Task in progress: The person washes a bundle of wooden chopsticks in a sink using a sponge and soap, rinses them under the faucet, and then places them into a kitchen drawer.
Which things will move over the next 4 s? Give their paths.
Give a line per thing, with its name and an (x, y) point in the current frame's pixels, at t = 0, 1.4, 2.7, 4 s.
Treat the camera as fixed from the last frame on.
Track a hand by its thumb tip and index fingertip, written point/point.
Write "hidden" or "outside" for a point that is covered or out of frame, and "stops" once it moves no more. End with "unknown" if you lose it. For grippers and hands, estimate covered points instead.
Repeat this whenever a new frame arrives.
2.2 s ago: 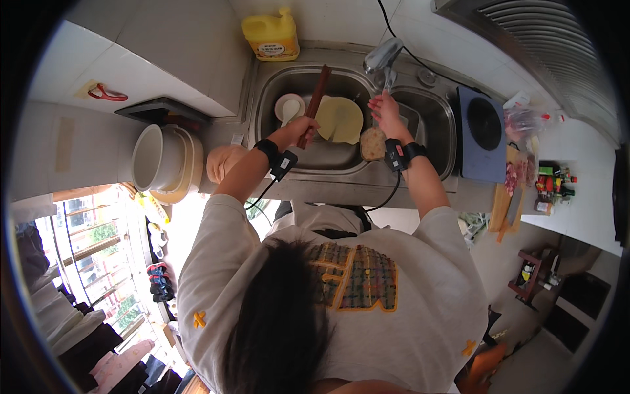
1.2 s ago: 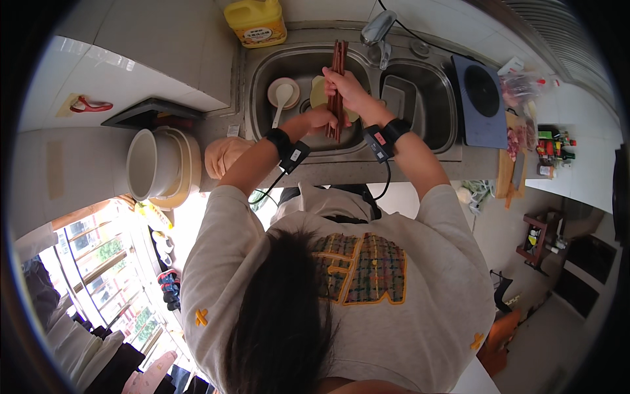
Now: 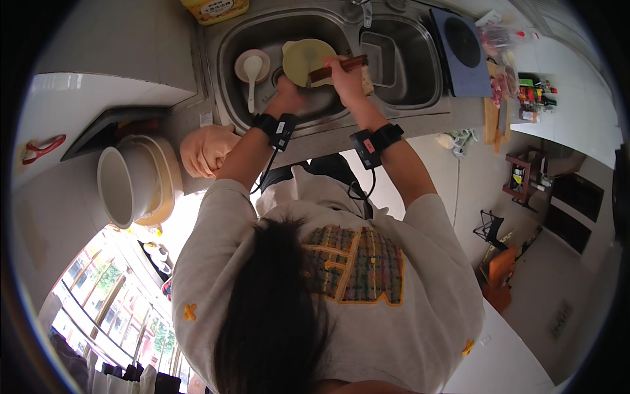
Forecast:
bundle of wooden chopsticks: (338, 68) (335, 63) (390, 76) (476, 173)
left hand: (291, 73)/(302, 73) (324, 90)/(316, 93) (358, 100)/(353, 101) (447, 136)/(444, 136)
right hand: (330, 60)/(325, 66) (388, 65)/(387, 66) (405, 54)/(407, 68) (488, 180)/(486, 186)

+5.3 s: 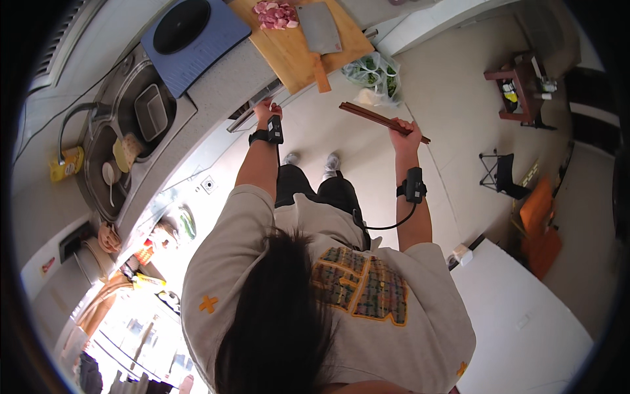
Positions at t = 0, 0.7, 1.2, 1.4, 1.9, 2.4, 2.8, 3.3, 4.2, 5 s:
bundle of wooden chopsticks: (384, 121) (371, 117) (316, 116) (294, 119) (292, 121) (289, 97) (280, 92) (288, 82) hidden hidden
kitchen drawer with wire rack: (278, 91) (321, 101) (323, 104) (323, 104) (323, 104) (323, 104) (323, 104) (323, 104) (323, 104) (312, 97)
left hand: (269, 102)/(267, 101) (283, 122)/(286, 126) (269, 121)/(293, 109) (261, 114)/(263, 116) (265, 109)/(269, 110) (256, 117)/(262, 121) (259, 136)/(264, 138) (258, 134)/(262, 135) (256, 149)/(254, 156) (236, 140)/(261, 133)
right hand: (413, 122)/(411, 128) (396, 107)/(397, 116) (335, 96)/(334, 110) (306, 111)/(307, 117) (316, 128)/(317, 120) (309, 107)/(312, 106) (291, 102)/(292, 98) (294, 86)/(294, 84) (286, 100)/(287, 101) (323, 99)/(309, 99)

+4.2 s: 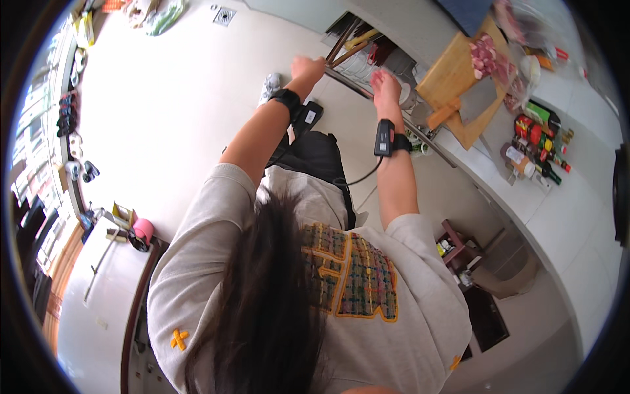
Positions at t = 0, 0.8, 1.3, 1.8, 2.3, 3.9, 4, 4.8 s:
kitchen drawer with wire rack: (384, 102) (388, 93) (399, 66) (395, 68) (395, 68) hidden hidden hidden
left hand: (316, 55)/(303, 55) (319, 31)/(336, 54) (323, 13)/(337, 25) (313, 20)/(323, 27) outside outside outside outside
right hand: (383, 71)/(381, 71) (399, 109)/(393, 95) (416, 92)/(410, 74) (398, 88)/(396, 79) (339, 12)/(339, 22) unknown

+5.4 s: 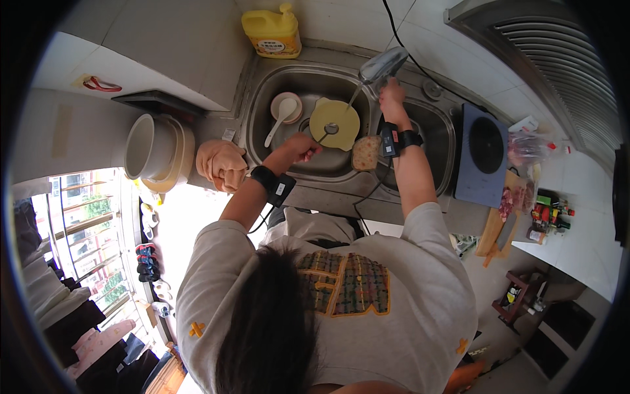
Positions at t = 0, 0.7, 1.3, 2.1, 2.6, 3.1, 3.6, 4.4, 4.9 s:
metal spoon: (324, 136) (319, 141) (319, 140) (330, 118) (336, 120) (339, 111) (341, 111) (368, 85) (373, 84)
left hand: (319, 146)/(317, 150) (314, 149)/(314, 152) (314, 149)/(314, 152) (318, 135)/(321, 139) (328, 131)/(331, 135) (329, 116)/(332, 121) (330, 112)/(334, 105) (358, 93)/(359, 98) (354, 100)/(356, 106)
right hand: (393, 77)/(387, 85) (388, 81)/(383, 80) (391, 80)/(380, 88) (377, 109)/(369, 112) (353, 109)/(350, 114) (353, 100)/(350, 105) (356, 94)/(355, 96) (379, 75)/(378, 71) (396, 69)/(396, 65)

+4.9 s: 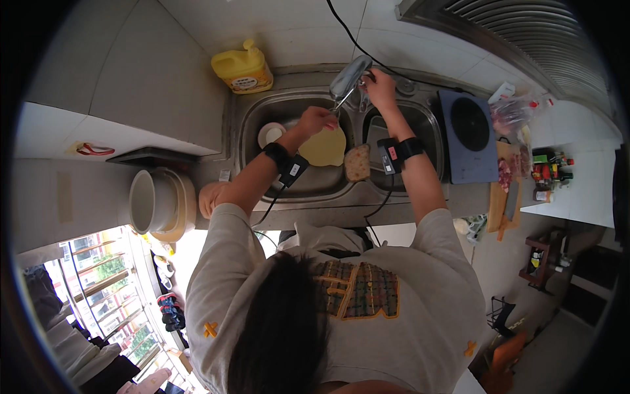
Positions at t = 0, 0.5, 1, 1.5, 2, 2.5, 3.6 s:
metal spoon: (346, 97) (336, 105) (330, 115) (323, 120) (314, 128) (319, 127) (318, 143)
beige dish sponge: (357, 163) (357, 163) (357, 163) (357, 163) (357, 163) (356, 164) (328, 138)
left hand: (333, 116)/(336, 121) (325, 128)/(330, 125) (327, 126)/(330, 131) (314, 135)/(318, 141) (309, 146)/(311, 147) (318, 146)/(321, 144) (323, 154)/(327, 157)
right hand: (364, 77)/(364, 73) (352, 87)/(350, 84) (340, 97)/(339, 97) (336, 102)/(335, 105) (346, 116)/(343, 120) (349, 159)/(357, 151) (331, 130)/(326, 129)

